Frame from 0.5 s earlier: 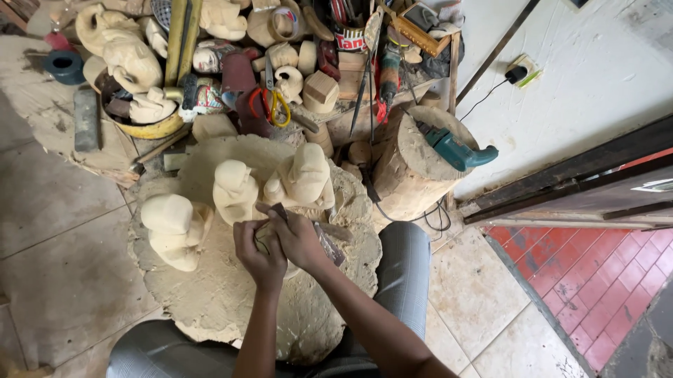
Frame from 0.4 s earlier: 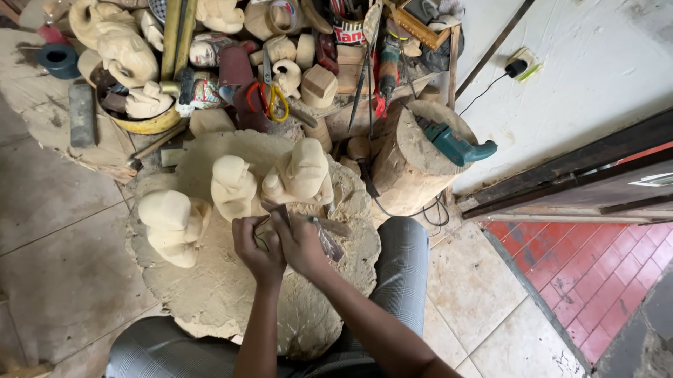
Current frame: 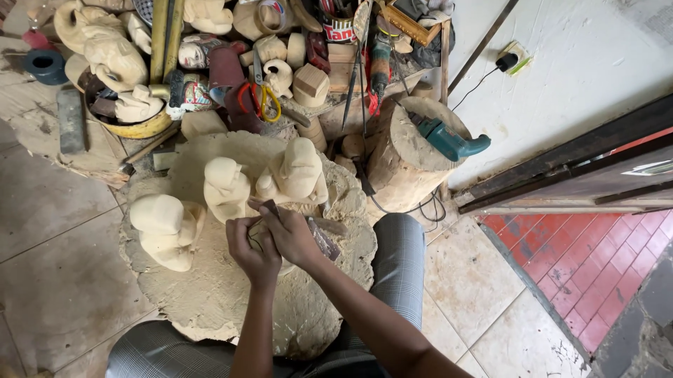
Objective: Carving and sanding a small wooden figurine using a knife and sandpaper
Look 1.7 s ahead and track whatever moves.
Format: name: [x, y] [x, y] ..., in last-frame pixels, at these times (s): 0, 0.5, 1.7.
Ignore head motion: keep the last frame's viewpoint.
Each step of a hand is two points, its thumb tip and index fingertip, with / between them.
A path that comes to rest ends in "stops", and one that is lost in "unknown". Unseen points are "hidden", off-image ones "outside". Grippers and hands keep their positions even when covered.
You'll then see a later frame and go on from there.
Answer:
right hand: [256, 203]/[257, 229] [264, 214]/[266, 237] [270, 213]/[258, 219]

